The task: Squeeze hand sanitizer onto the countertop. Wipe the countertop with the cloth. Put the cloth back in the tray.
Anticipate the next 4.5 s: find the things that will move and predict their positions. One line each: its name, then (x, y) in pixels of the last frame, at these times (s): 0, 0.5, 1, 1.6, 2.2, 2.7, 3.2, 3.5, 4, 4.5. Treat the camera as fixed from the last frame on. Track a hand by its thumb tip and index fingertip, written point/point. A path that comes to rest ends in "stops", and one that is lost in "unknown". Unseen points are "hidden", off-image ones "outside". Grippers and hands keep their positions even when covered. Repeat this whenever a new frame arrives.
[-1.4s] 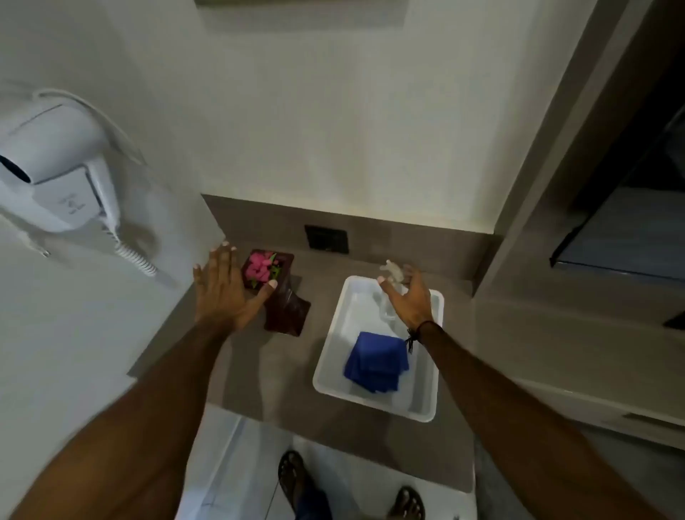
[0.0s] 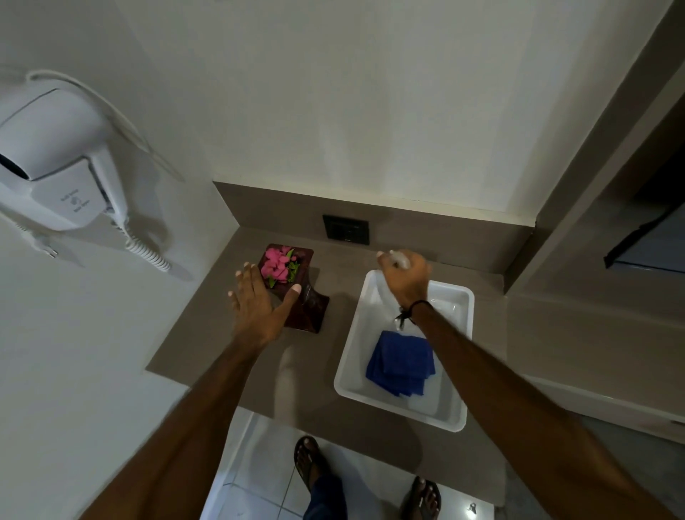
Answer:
blue cloth: (401, 362) (401, 362) (391, 365) (314, 291) (314, 316) (322, 307) (311, 291) (318, 303) (313, 297) (391, 341)
clear sanitizer spray bottle: (396, 287) (420, 297) stops
left hand: (297, 287)/(253, 265) (297, 288)/(252, 266) (298, 289)/(253, 266) (293, 285)/(252, 265) (294, 286)/(251, 265) (294, 287)/(253, 266) (295, 285)/(255, 265) (295, 285)/(251, 266) (296, 284)/(253, 265) (383, 323)/(371, 314)
right hand: (381, 255)/(386, 263) (399, 284)/(424, 273) (392, 357)/(408, 349) (312, 287)/(321, 277) (314, 308)/(313, 302) (316, 317)/(320, 302) (313, 283)/(313, 272) (317, 310)/(319, 297) (318, 291)/(319, 284) (409, 337)/(404, 327)

